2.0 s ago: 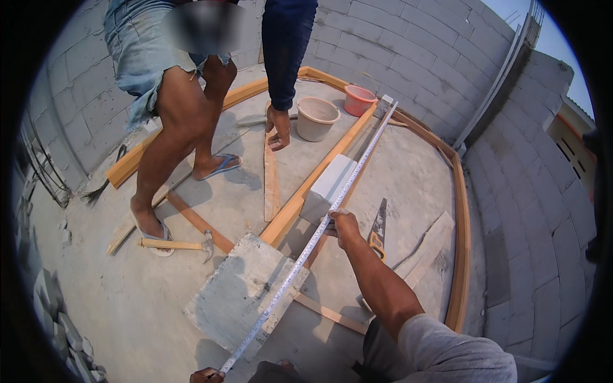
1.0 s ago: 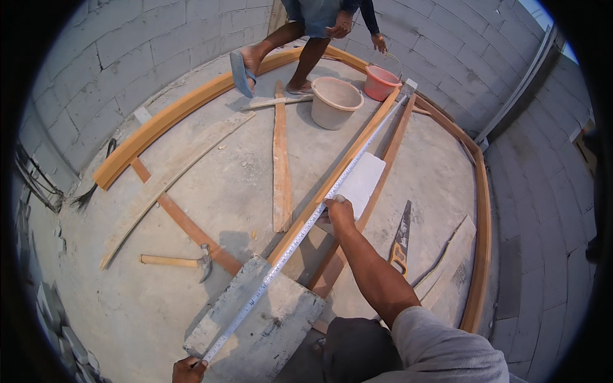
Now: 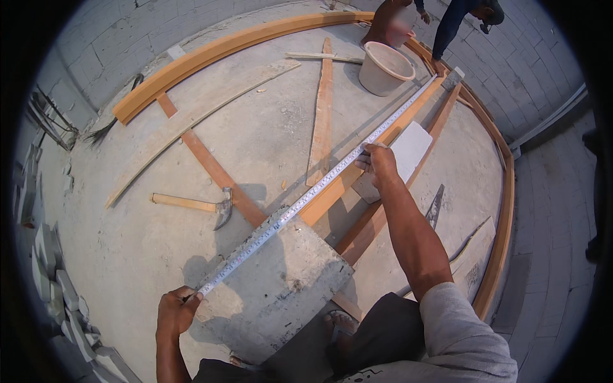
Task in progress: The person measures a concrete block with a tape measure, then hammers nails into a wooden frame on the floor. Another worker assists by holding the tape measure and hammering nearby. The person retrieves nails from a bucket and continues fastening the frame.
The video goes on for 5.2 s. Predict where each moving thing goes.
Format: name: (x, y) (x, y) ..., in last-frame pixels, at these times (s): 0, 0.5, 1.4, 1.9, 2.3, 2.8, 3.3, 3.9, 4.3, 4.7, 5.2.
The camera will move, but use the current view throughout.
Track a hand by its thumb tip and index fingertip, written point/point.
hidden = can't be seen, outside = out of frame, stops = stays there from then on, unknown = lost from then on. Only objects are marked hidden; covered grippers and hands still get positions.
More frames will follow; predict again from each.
tape measure: (306, 198) (258, 225) (244, 253) (242, 252) (245, 251) (256, 240) (233, 245) (236, 243) (231, 256) (262, 243) (265, 237)
left hand: (198, 297)/(196, 301) (182, 294)/(180, 294) (182, 302)/(182, 301) (184, 302)/(186, 298) (187, 304)/(190, 301) (183, 307)/(186, 303) (181, 306)/(184, 302) (182, 308)/(185, 305) (188, 308)/(191, 303) (191, 311)/(194, 305) (187, 312)/(192, 308)
right hand: (366, 144)/(361, 145) (311, 174)/(311, 170) (270, 229)/(270, 221) (266, 225)/(269, 222) (268, 225)/(269, 217) (305, 194)/(311, 188) (309, 200)/(310, 200) (301, 203)/(307, 205) (308, 198)/(317, 203) stops

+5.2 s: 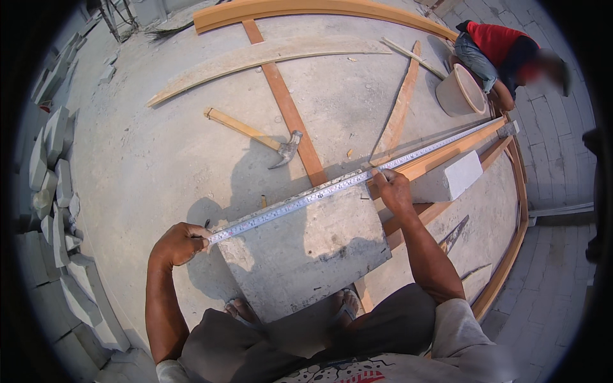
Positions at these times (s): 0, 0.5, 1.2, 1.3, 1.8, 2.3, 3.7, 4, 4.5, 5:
tape measure: (321, 194) (316, 194) (294, 204) (284, 194) (279, 186) (323, 154) stops
claw hammer with wooden handle: (257, 135) (257, 135) (257, 135) (257, 135) (257, 135) (245, 127) (470, 255) (394, 222) (391, 216) (388, 216)
left hand: (206, 244)/(211, 241) (190, 252)/(194, 248) (183, 245)/(180, 246) (177, 235)/(174, 236) (195, 217)/(190, 216) (185, 242)/(168, 229) (234, 239)/(229, 223) (233, 235)/(228, 220) stops
right hand: (375, 173)/(378, 179) (384, 173)/(382, 175) (308, 166)/(312, 164) (317, 164)/(321, 161) (283, 155)/(281, 146) (268, 143)/(257, 141) (426, 254)/(424, 241) (388, 244)/(393, 239) (386, 234)/(392, 233) (381, 234)/(392, 229)

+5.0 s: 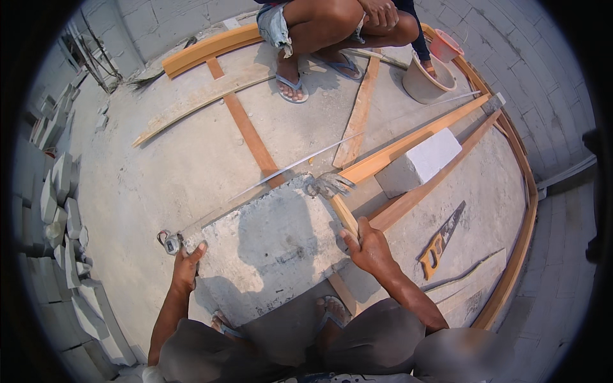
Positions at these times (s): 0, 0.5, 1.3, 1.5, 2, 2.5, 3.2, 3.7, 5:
claw hammer with wooden handle: (343, 211) (343, 215) (363, 205) (437, 189) (366, 199) (324, 216) (345, 192) (323, 212) outside
left hand: (203, 242)/(201, 232) (203, 243)/(202, 234) (204, 244)/(203, 237) (204, 245)/(204, 238) (204, 242)/(202, 236) (206, 243)/(208, 241) (206, 244)/(209, 241) (204, 244)/(206, 238) (183, 334)/(180, 340)
right hand: (339, 230)/(353, 224) (338, 232)/(353, 231) (356, 225)/(369, 222) (398, 214)/(404, 207) (361, 221)/(376, 216) (358, 231)/(370, 222) (359, 222)/(376, 212) (336, 223)/(340, 217) (411, 373)/(412, 373)

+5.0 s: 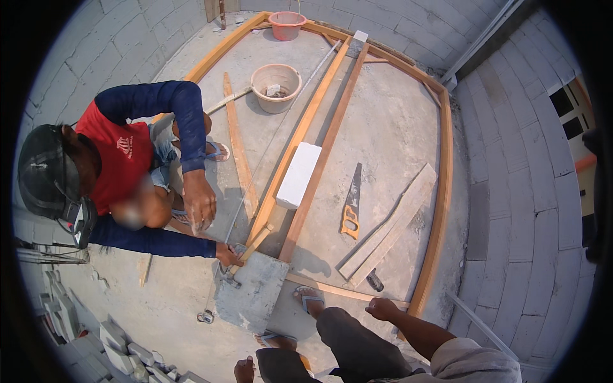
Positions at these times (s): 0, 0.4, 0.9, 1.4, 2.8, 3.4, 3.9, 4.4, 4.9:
left hand: (246, 356)/(247, 360) (288, 333)/(287, 336) (264, 291)/(265, 302) (382, 120)/(379, 130) (349, 93)/(353, 95) (343, 91)/(348, 92) stops
right hand: (365, 310)/(371, 308) (410, 313)/(409, 316) (448, 313)/(449, 318) (457, 77)/(457, 81) (280, 92)/(277, 93) (275, 105)/(271, 111) (273, 85)/(272, 84) (277, 94)/(272, 95) (277, 100)/(276, 100)

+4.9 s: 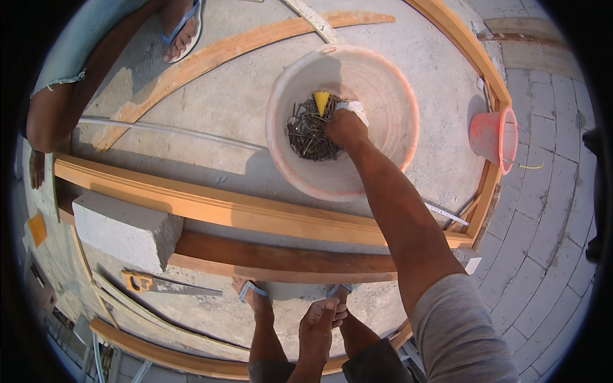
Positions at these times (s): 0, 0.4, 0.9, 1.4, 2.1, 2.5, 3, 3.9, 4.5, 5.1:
pink bucket with yellow handle: (494, 139) (494, 139) (494, 139) (494, 139) (494, 139) (494, 139) (494, 140) (576, 292) hidden hidden
metal nail: hidden hidden (353, 278) (400, 364) (439, 357) (492, 315) (541, 252) outside outside (71, 343)
left hand: (330, 301)/(337, 302) (329, 301)/(335, 301) (335, 297)/(332, 292) (398, 369)/(403, 355) (442, 362)/(438, 349) (515, 238)/(512, 237) (554, 245)/(528, 252) outside outside (69, 341)/(73, 343)
right hand: (331, 128)/(335, 126) (305, 160)/(313, 155) (358, 290)/(355, 280) (409, 368)/(406, 354) (552, 290)/(547, 283) (527, 176)/(525, 183) (520, 141)/(513, 147) unknown

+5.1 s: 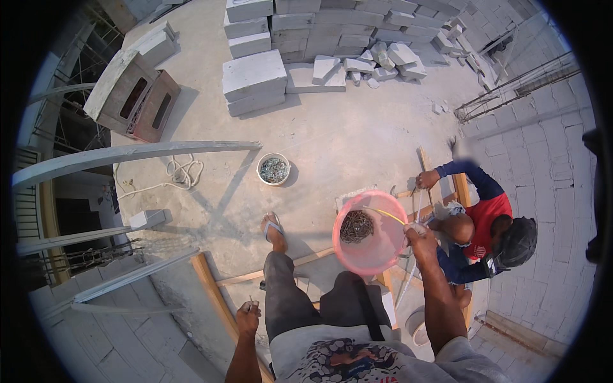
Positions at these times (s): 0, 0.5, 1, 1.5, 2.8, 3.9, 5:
pink bucket with yellow handle: (370, 233) (334, 160) (337, 151) (364, 145) (370, 165) stops
metal nail: (251, 301) (238, 232) (289, 231) (318, 206) (314, 223) (311, 217) (317, 208)
left hand: (257, 301)/(258, 305) (242, 233)/(246, 240) (294, 230)/(297, 238) (322, 205)/(323, 213) (318, 221)/(320, 230) (316, 217)/(318, 223) (320, 208)/(322, 211)
right hand: (406, 219)/(402, 223) (360, 166)/(360, 170) (365, 144)/(365, 150) (388, 143)/(386, 149) (355, 165)/(354, 166) (369, 172)/(370, 172) (361, 173)/(361, 174)

